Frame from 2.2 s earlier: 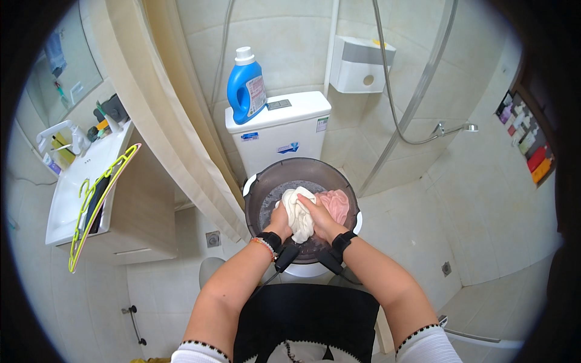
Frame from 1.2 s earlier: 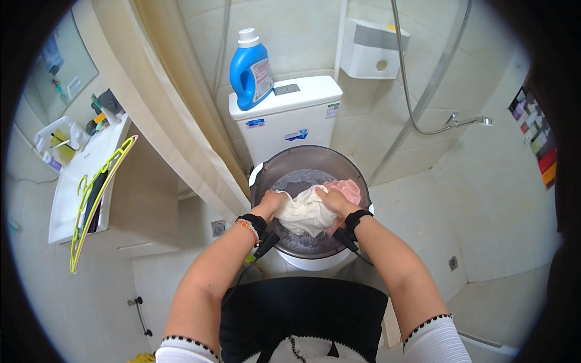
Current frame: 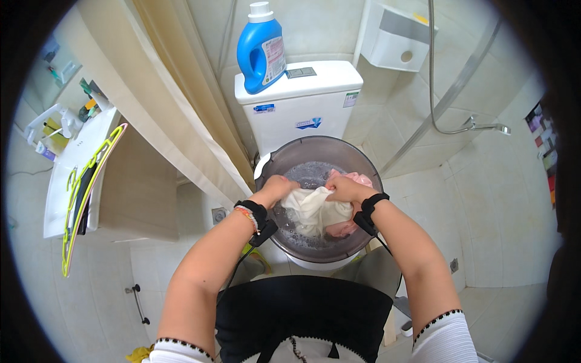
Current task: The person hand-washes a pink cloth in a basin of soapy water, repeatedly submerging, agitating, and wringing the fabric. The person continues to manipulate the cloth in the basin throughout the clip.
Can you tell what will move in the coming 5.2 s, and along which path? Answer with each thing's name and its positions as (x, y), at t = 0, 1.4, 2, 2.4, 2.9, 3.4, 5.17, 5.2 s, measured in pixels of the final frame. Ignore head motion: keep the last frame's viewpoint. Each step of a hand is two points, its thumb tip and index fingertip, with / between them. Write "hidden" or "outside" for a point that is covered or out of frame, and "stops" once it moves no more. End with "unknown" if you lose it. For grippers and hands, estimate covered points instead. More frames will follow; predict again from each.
white cloth: (310, 209) (311, 207) (309, 207) (319, 206) (320, 196) (319, 199) (309, 192) (309, 192)
left hand: (297, 188)/(293, 190) (299, 217)/(302, 195) (303, 220)/(298, 217) (312, 190)/(304, 193) (302, 181)/(317, 185) (311, 183)/(307, 182) (300, 223)/(305, 198) (300, 224)/(306, 200)
right hand: (327, 199)/(325, 190) (325, 225)/(309, 199) (325, 207)/(313, 198) (332, 195)/(323, 189) (326, 180)/(318, 175) (323, 181)/(321, 181) (317, 223)/(310, 193) (318, 223)/(310, 193)

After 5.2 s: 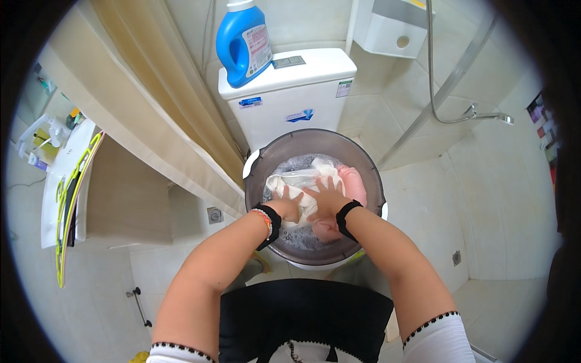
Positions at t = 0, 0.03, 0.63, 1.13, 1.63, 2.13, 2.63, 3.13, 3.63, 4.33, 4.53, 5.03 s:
white cloth: (304, 188) (304, 188) (302, 215) (315, 194) (313, 193) (308, 196) (298, 193) (295, 194) (298, 206) (312, 186) (314, 190) (312, 195)
left hand: (295, 222)/(300, 195) (295, 222)/(301, 196) (300, 204)/(294, 196) (301, 171)/(318, 183) (294, 173)/(302, 173) (299, 175)/(297, 175) (295, 195)/(288, 176) (296, 215)/(292, 204) (297, 206)/(289, 197) (296, 167)/(314, 167) (301, 169)/(305, 168) (308, 174)/(310, 180)
right hand: (313, 221)/(304, 190) (314, 221)/(305, 189) (313, 213)/(309, 204) (322, 190)/(311, 176) (310, 173)/(310, 174) (313, 171)/(308, 182) (312, 207)/(305, 180) (315, 212)/(303, 185) (317, 218)/(310, 196) (320, 169)/(315, 157) (317, 164)/(313, 165) (315, 171)/(307, 174)

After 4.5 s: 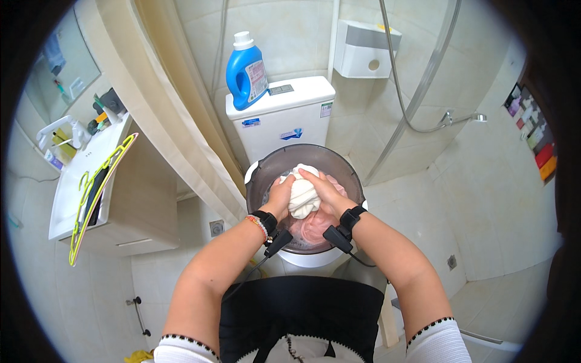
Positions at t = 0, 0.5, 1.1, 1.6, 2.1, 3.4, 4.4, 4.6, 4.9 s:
left hand: (292, 176)/(296, 176) (299, 180)/(301, 186) (279, 202)/(276, 183) (289, 224)/(288, 201) (290, 218)/(287, 204) (295, 182)/(291, 186) (287, 197)/(280, 188) (301, 202)/(296, 193) (301, 210)/(299, 199)
right hand: (304, 169)/(302, 172) (305, 179)/(299, 182) (306, 181)/(316, 183) (308, 223)/(294, 197) (300, 205)/(298, 196) (304, 175)/(306, 178) (311, 183)/(318, 177) (315, 187)/(317, 170) (307, 216)/(299, 188)

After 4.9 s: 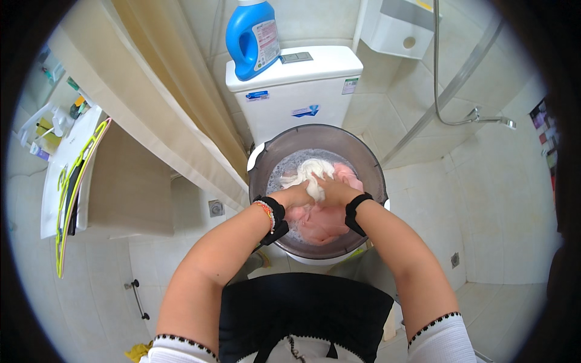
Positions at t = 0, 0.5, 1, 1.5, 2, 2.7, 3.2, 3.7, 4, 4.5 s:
white cloth: (312, 177) (309, 181) (322, 185) (322, 178) (322, 188) (312, 189) (307, 190) (319, 182) (329, 179) (322, 186)
left hand: (312, 201)/(310, 187) (307, 194)/(304, 191) (312, 160)/(309, 170) (283, 145)/(291, 148) (283, 176)/(288, 173) (302, 205)/(303, 183) (292, 206)/(295, 198) (301, 177)/(299, 182) (311, 158)/(323, 174) (311, 166)/(308, 163)
right hand: (318, 207)/(311, 174) (315, 197)/(305, 179) (328, 184)/(330, 163) (351, 181)/(348, 169) (346, 177)/(350, 158) (327, 207)/(318, 182) (315, 199)/(311, 180) (339, 173)/(328, 165) (339, 168)/(329, 153) (324, 163)/(326, 159)

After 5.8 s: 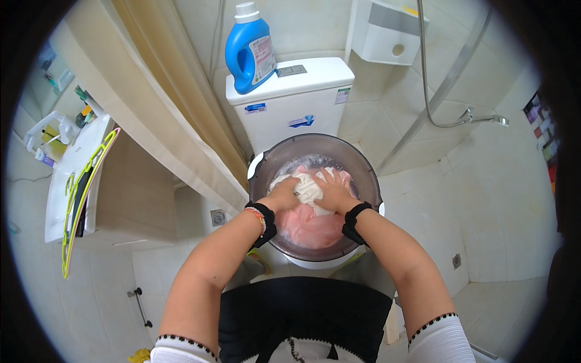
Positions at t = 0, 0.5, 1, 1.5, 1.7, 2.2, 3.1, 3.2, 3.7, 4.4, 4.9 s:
white cloth: (309, 190) (309, 192) (310, 193) (322, 197) (323, 202) (318, 205) (319, 196) (317, 197) (316, 193) (315, 194) (317, 182)
left hand: (297, 201)/(298, 179) (305, 213)/(307, 191) (309, 199)/(300, 194) (306, 157)/(326, 164) (301, 164)/(314, 166) (308, 172)/(308, 175) (282, 167)/(277, 177) (284, 170)/(276, 176) (306, 211)/(307, 189) (294, 202)/(293, 197) (285, 169)/(289, 166)
right hand: (318, 203)/(315, 176) (317, 207)/(308, 183) (325, 194)/(319, 178) (317, 180)/(316, 158) (317, 184)/(317, 163) (317, 174)/(320, 173) (341, 195)/(333, 179) (341, 192)/(334, 179) (326, 217)/(319, 192) (324, 207)/(319, 187) (339, 179)/(330, 170)

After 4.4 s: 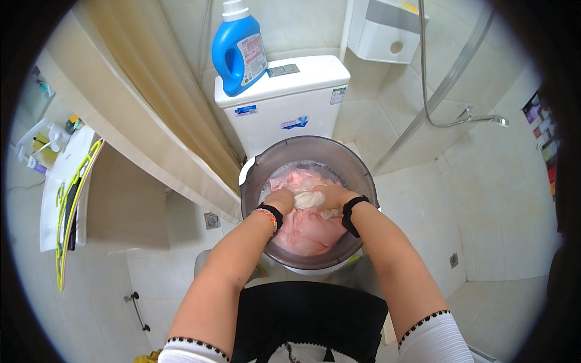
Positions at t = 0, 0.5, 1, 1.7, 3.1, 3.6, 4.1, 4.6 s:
white cloth: (309, 200) (311, 189) (312, 201) (278, 230) (278, 230) (278, 230) hidden hidden
pink cloth: (308, 228) (308, 228) (308, 228) (303, 226) (318, 193) (313, 201) (308, 194) (312, 201)
left hand: (288, 205)/(287, 201) (278, 173)/(282, 170) (293, 198)/(291, 182) (286, 240)/(285, 231) (287, 171)/(288, 173) (289, 210)/(286, 191) (294, 229)/(298, 211) (293, 221)/(293, 223)
right hand: (319, 211)/(314, 190) (334, 183)/(325, 173) (331, 189)/(324, 177) (315, 232)/(308, 221) (353, 156)/(342, 152) (328, 201)/(324, 183) (325, 228)/(317, 203) (339, 198)/(335, 197)

